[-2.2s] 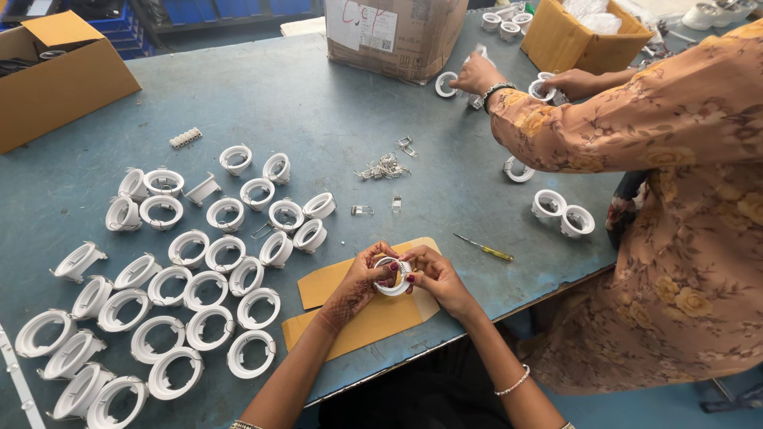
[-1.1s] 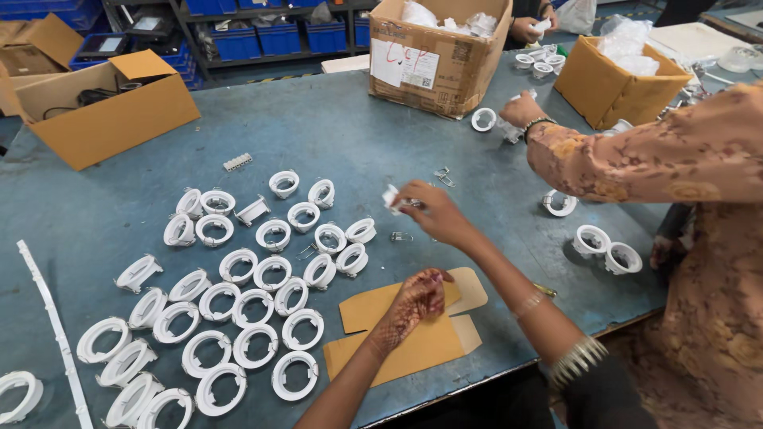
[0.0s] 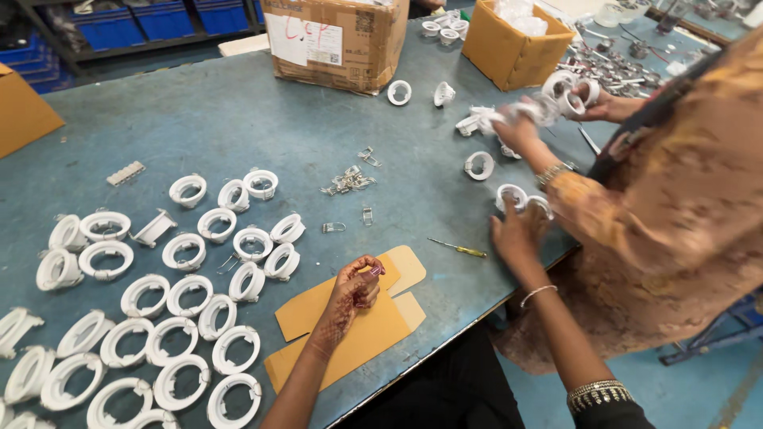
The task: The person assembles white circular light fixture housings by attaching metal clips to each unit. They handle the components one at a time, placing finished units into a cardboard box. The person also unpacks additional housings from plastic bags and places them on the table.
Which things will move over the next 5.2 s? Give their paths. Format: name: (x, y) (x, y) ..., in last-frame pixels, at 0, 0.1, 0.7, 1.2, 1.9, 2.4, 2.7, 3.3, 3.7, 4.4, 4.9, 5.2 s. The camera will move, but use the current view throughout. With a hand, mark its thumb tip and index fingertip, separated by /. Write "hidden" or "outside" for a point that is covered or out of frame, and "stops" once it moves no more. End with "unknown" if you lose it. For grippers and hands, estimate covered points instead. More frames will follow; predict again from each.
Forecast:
white circular light housing: (510, 198) (507, 197) (395, 220) (393, 223) (393, 223) (393, 223) (393, 223) (393, 223) (393, 223) (393, 230) (390, 330) (390, 347)
white circular light housing: (539, 209) (536, 205) (419, 210) stops
pile of metal spring clips: (348, 182) (348, 182) (348, 182) (337, 192) (353, 209) stops
metal spring clip: hidden hidden hidden hidden (336, 189) (351, 249) (362, 258) (373, 270) (389, 280) (411, 278) (422, 318) (423, 361)
left hand: (375, 270)/(379, 276) (372, 271)/(375, 275) (369, 270)/(372, 274) (371, 275)/(373, 277) (356, 268)/(356, 259) (347, 253)/(351, 245) (354, 256)/(360, 255) (373, 266)/(373, 265) (377, 271)/(371, 262) (399, 228)/(388, 228) (360, 325)/(394, 310) (361, 339)/(400, 327)
right hand: (494, 220)/(508, 196) (504, 215)/(510, 196) (404, 234)/(398, 224) (343, 195)/(337, 185) (339, 189)/(337, 194) (357, 260)/(355, 251) (365, 261)/(368, 253) (379, 280)/(377, 270) (394, 285)/(386, 282) (420, 277)/(407, 275) (431, 326)/(421, 329) (437, 356)/(425, 364)

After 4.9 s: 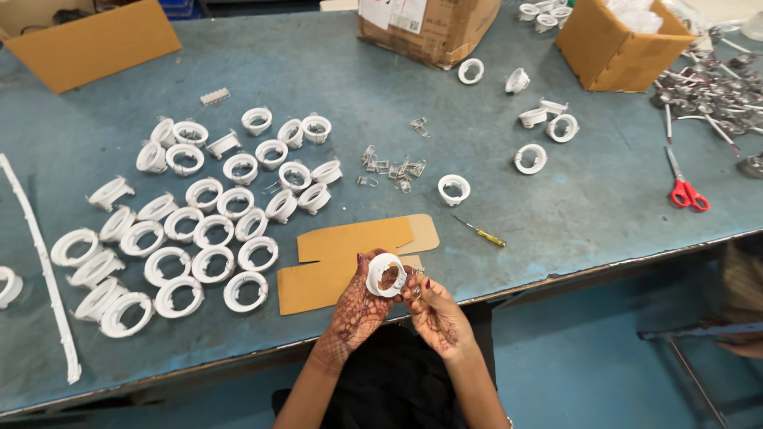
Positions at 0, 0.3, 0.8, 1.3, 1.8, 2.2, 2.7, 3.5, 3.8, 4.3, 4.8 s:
white circular light housing: (385, 275) (379, 288) (378, 290) (380, 305) (377, 313) (373, 302) (373, 302) (371, 328) (370, 315) (370, 319) (370, 330)
metal spring clip: (417, 275) (402, 307) (395, 310) (396, 333) (394, 342) (393, 328) (387, 305) (378, 303) (380, 297) (385, 302) (385, 310)
left hand: (355, 256)/(391, 256) (348, 263)/(392, 272) (382, 286)/(395, 286) (401, 312)/(393, 299) (403, 319)/(390, 307) (394, 296)/(382, 283) (384, 279)/(378, 268) (382, 291)/(399, 318) (377, 284)/(376, 286) (377, 297)/(379, 298) (381, 308)/(382, 317)
right hand: (423, 285)/(414, 285) (415, 307)/(403, 311) (408, 312)/(398, 322) (408, 321)/(398, 327) (397, 332)/(386, 336) (393, 312)/(383, 313) (395, 292)/(390, 293) (384, 297)/(374, 290) (386, 295)/(379, 293) (387, 302)/(393, 309) (387, 316)/(393, 320)

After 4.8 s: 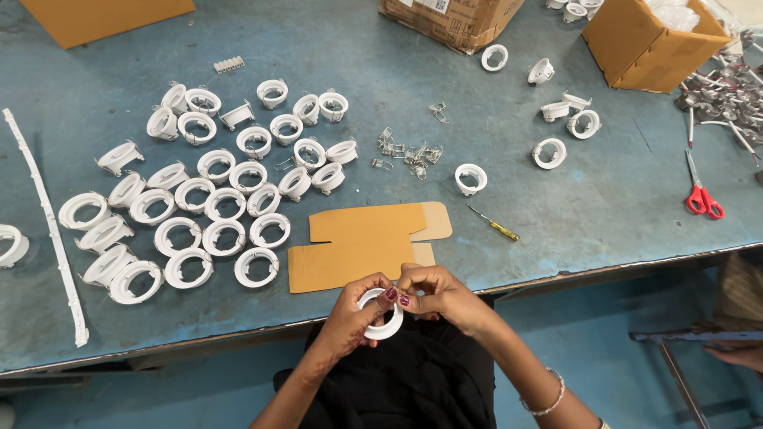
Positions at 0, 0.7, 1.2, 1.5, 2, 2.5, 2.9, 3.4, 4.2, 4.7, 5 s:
white circular light housing: (380, 313) (388, 309) (385, 312) (383, 313) (376, 302) (356, 240) (365, 237) stops
metal spring clip: hidden hidden hidden hidden hidden (409, 161) (420, 168) (395, 236) (397, 274) (401, 278) (399, 288)
left hand: (394, 293)/(393, 302) (393, 302)/(394, 290) (395, 313)/(383, 301) (393, 313)/(384, 302) (375, 290)/(369, 280) (365, 243)/(364, 228) (384, 258)/(390, 250) (386, 243)/(391, 218) (399, 278)/(398, 266) (400, 279)/(396, 279) (400, 283)/(392, 284)
right hand: (399, 301)/(405, 305) (414, 297)/(408, 288) (412, 298)/(412, 295) (406, 299)/(405, 297) (396, 301)/(388, 290) (414, 159)/(410, 154) (426, 173)/(429, 166) (408, 236)/(402, 242) (402, 279)/(398, 281) (407, 281)/(402, 281) (407, 298)/(394, 289)

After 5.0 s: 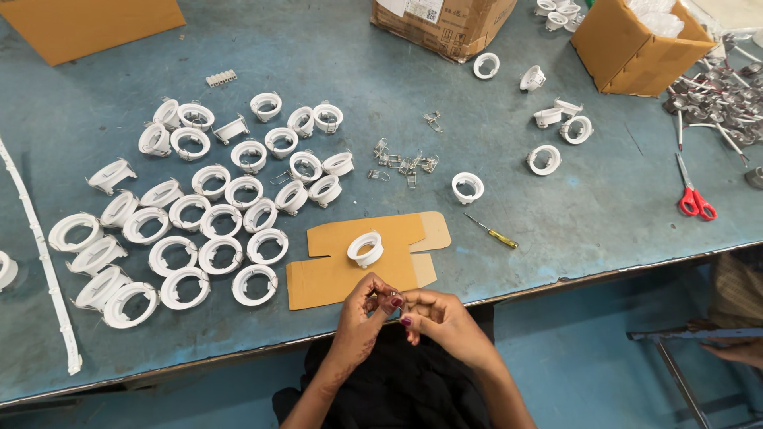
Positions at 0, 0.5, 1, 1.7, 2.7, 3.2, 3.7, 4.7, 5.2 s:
white circular light housing: (365, 249) (369, 248) (392, 290) (378, 297) (388, 307) (387, 307) (391, 309) (392, 312) (404, 304)
metal spring clip: (399, 303) (405, 300) (405, 304) (408, 306) (405, 327) (404, 329) (399, 323) (403, 313) (411, 331)
left hand: (399, 298)/(391, 298) (386, 269)/(380, 222) (378, 254)/(405, 280) (350, 268)/(390, 278) (406, 312)/(404, 304) (404, 313)/(402, 304) (392, 315)/(393, 305) (361, 288)/(383, 289) (375, 284)/(412, 291)
right hand: (407, 312)/(394, 304) (412, 305)/(400, 302) (415, 302)/(396, 301) (420, 305)/(402, 307) (413, 317)/(398, 321) (413, 323)/(397, 320) (407, 324)/(393, 318) (415, 324)/(400, 331) (422, 329)/(406, 336)

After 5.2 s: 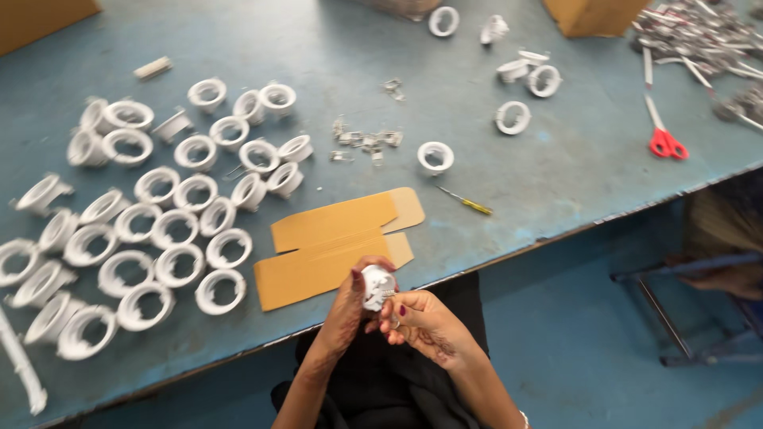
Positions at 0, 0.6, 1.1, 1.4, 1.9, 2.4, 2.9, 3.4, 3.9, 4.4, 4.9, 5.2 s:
white circular light housing: (377, 287) (375, 297) (373, 296) (371, 296) (375, 307) (368, 304) (364, 294) (377, 310) (381, 339) (376, 344) (378, 351) (373, 367)
metal spring clip: (392, 310) (393, 315) (394, 322) (393, 321) (394, 334) (390, 327) (392, 315) (391, 289) (390, 312) (393, 321) (399, 335) (394, 346)
left hand: (348, 269)/(390, 270) (364, 277)/(392, 286) (387, 290)/(392, 290) (400, 296)/(391, 299) (404, 312)/(393, 306) (393, 297)/(387, 297) (384, 284)/(379, 281) (377, 274)/(396, 295) (386, 298)/(404, 343) (388, 308)/(398, 352) (396, 324)/(414, 353) (396, 347)/(427, 369)
right hand: (402, 306)/(388, 315) (407, 314)/(398, 320) (406, 313)/(393, 320) (403, 312)/(389, 320) (394, 324)/(386, 335) (393, 316)/(381, 317) (394, 300)/(384, 303) (395, 291)/(396, 288) (396, 316)/(393, 309) (409, 319)/(386, 317) (406, 340)/(402, 335) (400, 350)/(395, 346)

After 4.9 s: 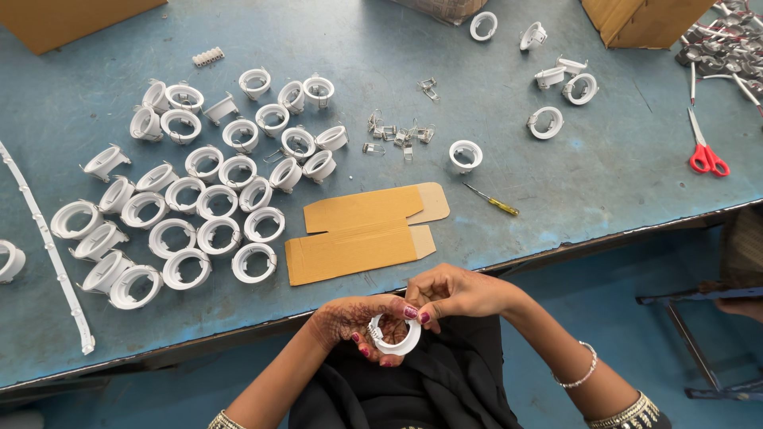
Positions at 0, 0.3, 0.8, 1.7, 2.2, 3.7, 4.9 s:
white circular light housing: (395, 330) (389, 344) (397, 317) (394, 313) (389, 309) (325, 191) (346, 100)
metal spring clip: (416, 316) (410, 326) (407, 295) (411, 297) (408, 299) hidden hidden
left hand: (413, 306)/(429, 336) (412, 327)/(440, 353) (397, 272)/(414, 307) (409, 294)/(411, 301) (404, 299)/(405, 298) (316, 185)/(319, 168) (457, 176)/(458, 162)
right hand: (422, 321)/(419, 317) (416, 329)/(411, 327) (418, 301)/(412, 301) (414, 304)/(419, 310) (416, 303)/(414, 297) (427, 221)/(421, 214) (435, 222)/(428, 218)

